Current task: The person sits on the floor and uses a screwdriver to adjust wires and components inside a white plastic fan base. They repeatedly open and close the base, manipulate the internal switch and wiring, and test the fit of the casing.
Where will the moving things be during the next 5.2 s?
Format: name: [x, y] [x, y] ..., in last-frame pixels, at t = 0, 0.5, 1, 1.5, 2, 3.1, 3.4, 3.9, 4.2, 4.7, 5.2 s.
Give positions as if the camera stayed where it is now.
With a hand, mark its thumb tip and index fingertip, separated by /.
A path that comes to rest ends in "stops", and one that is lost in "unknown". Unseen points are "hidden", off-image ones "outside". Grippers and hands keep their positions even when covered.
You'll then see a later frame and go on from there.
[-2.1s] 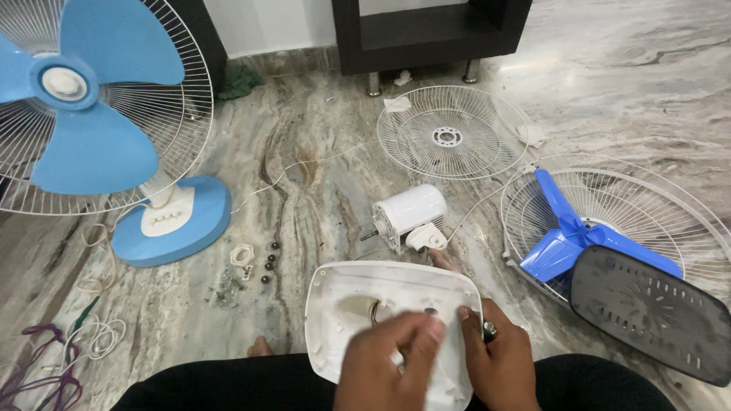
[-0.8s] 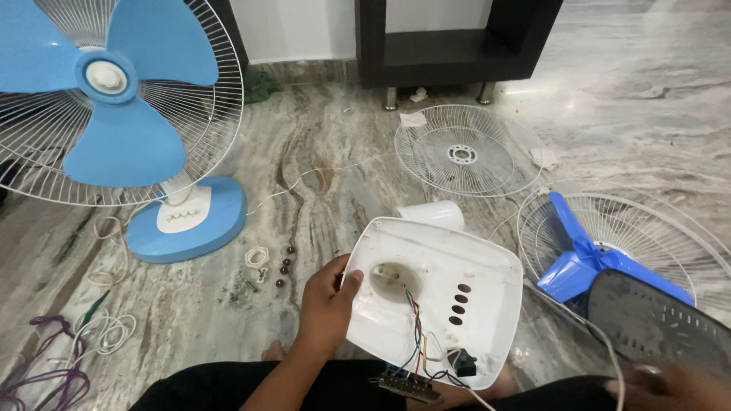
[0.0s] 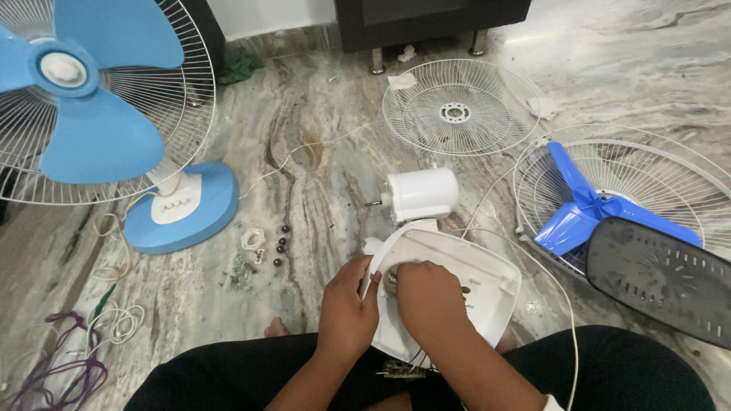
white plastic fan base: [445, 295] [442, 289] [429, 267] [413, 257] [407, 288] [448, 309] [443, 305] [425, 297] [446, 294] [437, 305] [427, 294]
green-handled screwdriver: [487, 302] [397, 283] [412, 300] [462, 306] [483, 368] [463, 378] [482, 335] [443, 305] [419, 344] [456, 292] [408, 234]
wired switch with blue buttons: [402, 370] [402, 370] [428, 387] [434, 366] [426, 389] [426, 390] [432, 379] [435, 346] [410, 372] [425, 350] [425, 350]
left hand: [375, 273]/[378, 262] [362, 270]/[361, 260] [348, 268]/[343, 258] [338, 255]/[332, 246] [331, 271]/[322, 241] [393, 302]/[395, 281] [403, 312]/[399, 290] [390, 297]/[390, 266] [388, 291]/[374, 254] [387, 282]/[371, 251] [347, 253]/[351, 251]
right hand: [409, 287]/[408, 288] [393, 284]/[410, 290] [396, 303]/[406, 303] [437, 323]/[441, 318] [458, 365]/[471, 369] [437, 380]/[447, 372] [445, 343]/[457, 354] [428, 322]/[437, 312] [418, 367]/[415, 349] [422, 333]/[422, 286] [437, 274]/[421, 233]

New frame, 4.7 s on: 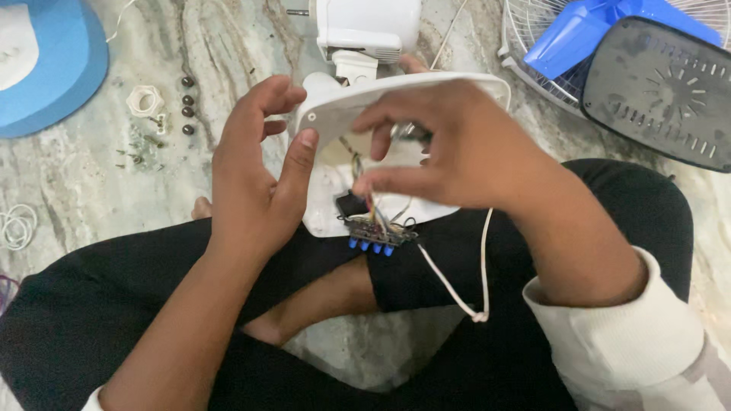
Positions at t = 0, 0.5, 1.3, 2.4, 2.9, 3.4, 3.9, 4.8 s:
white plastic fan base: [388, 154] [376, 143] [376, 143] [376, 143] [371, 124] [368, 131] [323, 112] [285, 87]
green-handled screwdriver: [409, 132] [330, 49] [294, 131] [183, 93] [220, 116] [215, 118] hidden hidden
wired switch with blue buttons: [377, 234] [377, 234] [377, 234] [377, 234] [377, 234] [377, 234] [377, 234] [344, 169]
left hand: [313, 133]/[280, 88] [241, 96]/[250, 93] [250, 151]/[261, 131] [149, 95]/[152, 90] [196, 131]/[192, 126] [217, 143]/[193, 140] [265, 95]/[266, 80] [209, 112]/[242, 117]
right hand: [365, 194]/[362, 132] [383, 111]/[345, 38] [332, 143]/[331, 124] [465, 30]/[455, 63] outside/[435, 33] [421, 1]/[424, 43] outside/[373, 31] [350, 53]/[362, 65]

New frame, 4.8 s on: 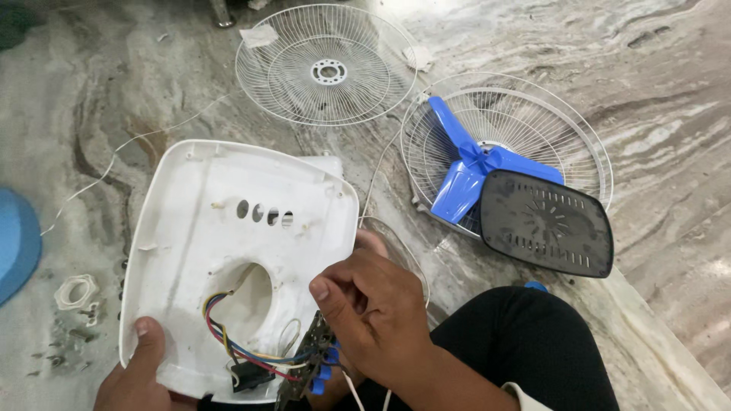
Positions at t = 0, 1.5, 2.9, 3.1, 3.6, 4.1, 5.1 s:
white plastic fan base: [240, 268] [203, 349] [203, 349] [203, 349] [203, 349] [286, 295] [302, 344]
wired switch with blue buttons: [312, 360] [304, 392] [244, 331] [256, 345] [189, 257] [289, 240] [304, 302]
left hand: [159, 312]/[193, 305] outside [150, 397]/[215, 388] [162, 389]/[225, 388] [131, 325]/[138, 303] [180, 273]/[171, 252] [195, 347]/[192, 288]
right hand: [318, 282]/[327, 284] outside/[296, 405] outside/[276, 357] outside/[277, 370] [217, 317]/[226, 299] [324, 252]/[327, 250] [338, 298]/[337, 296]

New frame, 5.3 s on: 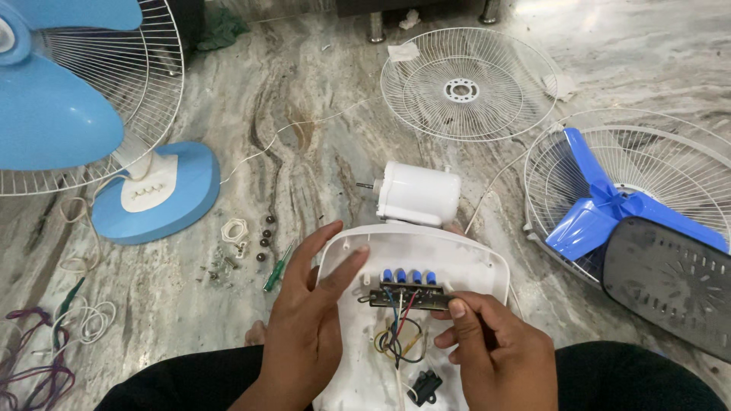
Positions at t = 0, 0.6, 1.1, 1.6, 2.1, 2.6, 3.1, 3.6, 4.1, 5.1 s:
white plastic fan base: [411, 322] [417, 322] [416, 322] [418, 325] [388, 314] [382, 296] [393, 296] [396, 305] stops
wired switch with blue buttons: [408, 296] [410, 294] [411, 294] [414, 288] [385, 272] [373, 258] [384, 259] [386, 261] stops
left hand: [330, 295]/[360, 253] [369, 307]/[368, 275] [367, 300]/[363, 279] [370, 299]/[365, 281] [341, 285]/[338, 271] [331, 272]/[329, 261] [339, 274]/[337, 262] stops
right hand: [453, 297]/[447, 295] [456, 301]/[452, 302] [458, 299]/[462, 296] [456, 291]/[465, 286] [463, 285]/[492, 264] [409, 262]/[446, 210] [428, 265]/[445, 222] [434, 255]/[440, 236] [436, 260]/[440, 244] [445, 266]/[442, 254]

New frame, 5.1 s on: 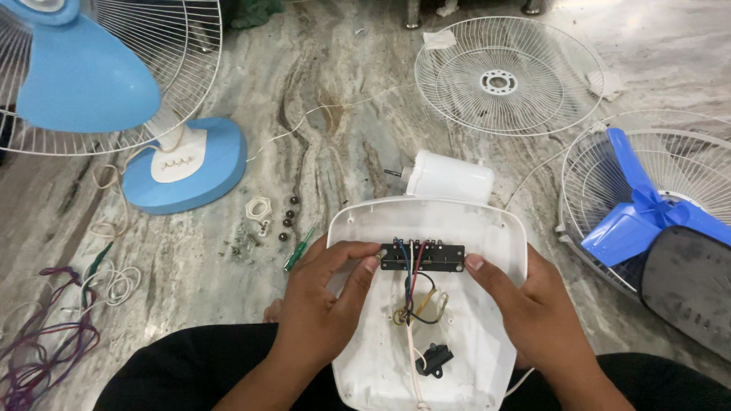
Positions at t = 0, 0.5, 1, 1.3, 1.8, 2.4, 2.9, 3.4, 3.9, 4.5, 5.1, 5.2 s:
white plastic fan base: [425, 303] [420, 300] [425, 302] [427, 304] [419, 308] [428, 305] [429, 315] [411, 337] [433, 317] [462, 321] [471, 342] [476, 346]
wired switch with blue buttons: [421, 257] [420, 257] [422, 258] [422, 258] [417, 258] [420, 256] [413, 290] [399, 304] [495, 311] stops
left hand: [371, 263]/[372, 251] [371, 263]/[374, 244] [374, 265]/[377, 245] [374, 264]/[376, 249] [368, 263]/[371, 247] [365, 262]/[368, 253] [369, 279]/[363, 270] [342, 293]/[345, 286] [308, 268]/[307, 258] [259, 252]/[254, 253] [270, 244]/[271, 243] [272, 243]/[271, 242]
right hand: [475, 265]/[470, 253] [481, 260]/[472, 245] [470, 253]/[470, 257] [469, 257]/[474, 253] [479, 259]/[466, 246] [470, 257]/[478, 254] [474, 258]/[482, 236] [529, 241]/[482, 241] [547, 230]/[504, 238] [551, 256]/[542, 242] [531, 262]/[526, 243] [538, 259]/[533, 243]

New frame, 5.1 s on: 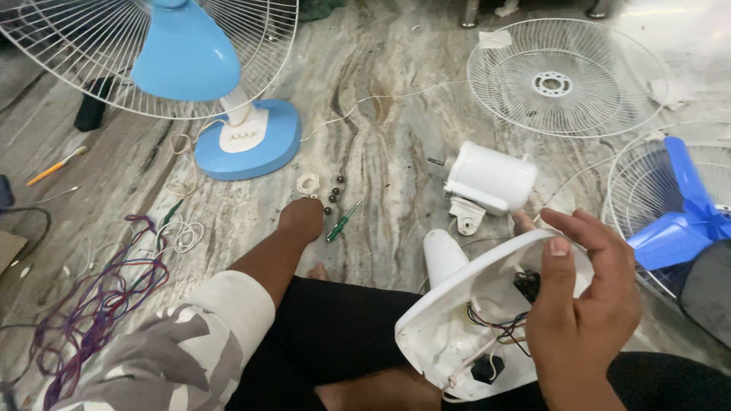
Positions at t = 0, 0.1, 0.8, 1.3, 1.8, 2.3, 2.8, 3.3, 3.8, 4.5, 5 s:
white plastic fan base: [491, 317] [496, 322] [479, 319] [469, 316] [475, 312] [475, 313] [471, 314] [476, 311] [480, 314] stops
wired switch with blue buttons: [528, 285] [528, 285] [528, 285] [528, 285] [528, 285] [528, 285] [497, 282] [490, 270] [490, 276] [502, 284] [509, 289]
small metal screw: hidden hidden hidden [466, 291] [462, 280] [495, 273] [512, 273] [479, 276] [481, 279] hidden hidden
left hand: [311, 220]/[312, 219] [313, 219]/[312, 218] [316, 193]/[314, 185] [464, 293]/[460, 279] [463, 292]/[456, 271] [472, 278]/[438, 200] [477, 286]/[460, 251] [473, 282]/[459, 254] [480, 288]/[458, 261] [479, 290]/[463, 260] [483, 288]/[455, 270]
right hand: [556, 241]/[554, 225] [564, 239]/[561, 226] [576, 239]/[578, 235] [486, 277]/[488, 259] [475, 305]/[469, 284] [502, 285]/[502, 275] [517, 277]/[519, 265] [489, 295]/[490, 273] [490, 292]/[493, 274] [489, 293]/[491, 273] [488, 286]/[488, 274]

